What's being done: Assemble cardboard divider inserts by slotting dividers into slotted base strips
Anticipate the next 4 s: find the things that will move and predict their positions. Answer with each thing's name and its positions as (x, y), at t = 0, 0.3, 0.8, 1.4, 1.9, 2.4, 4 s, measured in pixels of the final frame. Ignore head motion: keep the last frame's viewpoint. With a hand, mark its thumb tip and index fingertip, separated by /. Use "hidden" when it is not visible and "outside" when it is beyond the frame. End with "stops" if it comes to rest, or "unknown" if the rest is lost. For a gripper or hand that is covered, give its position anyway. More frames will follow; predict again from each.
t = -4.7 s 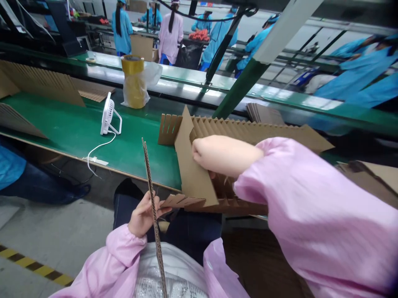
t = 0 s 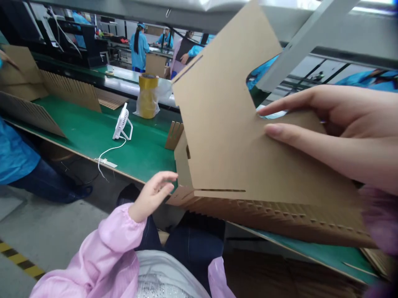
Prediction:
notched cardboard divider: (198, 145) (223, 146) (217, 149) (212, 153) (213, 150) (215, 147) (186, 168)
left hand: (173, 184)/(176, 175) (182, 200)/(182, 198) (182, 200)/(182, 201) (182, 201)/(181, 202) (183, 202)/(181, 203) (183, 202)/(182, 203) (183, 202)/(178, 204)

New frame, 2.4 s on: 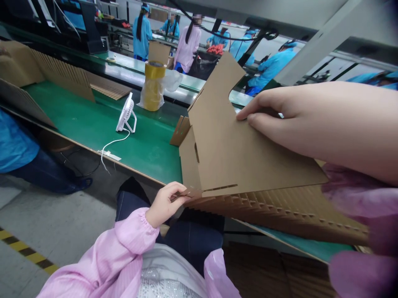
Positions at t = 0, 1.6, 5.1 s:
notched cardboard divider: (229, 142) (193, 163) hidden
right hand: (246, 118)/(246, 122) (200, 151)/(198, 156) unknown

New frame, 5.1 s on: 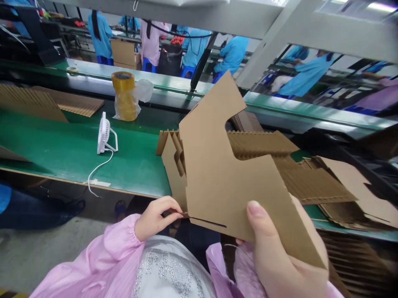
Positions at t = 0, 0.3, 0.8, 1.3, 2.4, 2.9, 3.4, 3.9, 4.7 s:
notched cardboard divider: hidden (214, 172) (197, 176) (191, 173) (189, 173) (177, 180) (172, 170) (168, 165) (163, 166)
cardboard divider grid assembly: (261, 161) (261, 161) (261, 161) (261, 161) (261, 161) (261, 161) (261, 161) (274, 158) (286, 164)
left hand: (182, 215)/(181, 216) (182, 215)/(182, 217) (183, 217)/(182, 216) (184, 217)/(181, 217) (158, 148)/(163, 140) (168, 151)/(175, 140) (173, 168)/(182, 161) (170, 155)/(169, 162) (166, 153)/(162, 162)

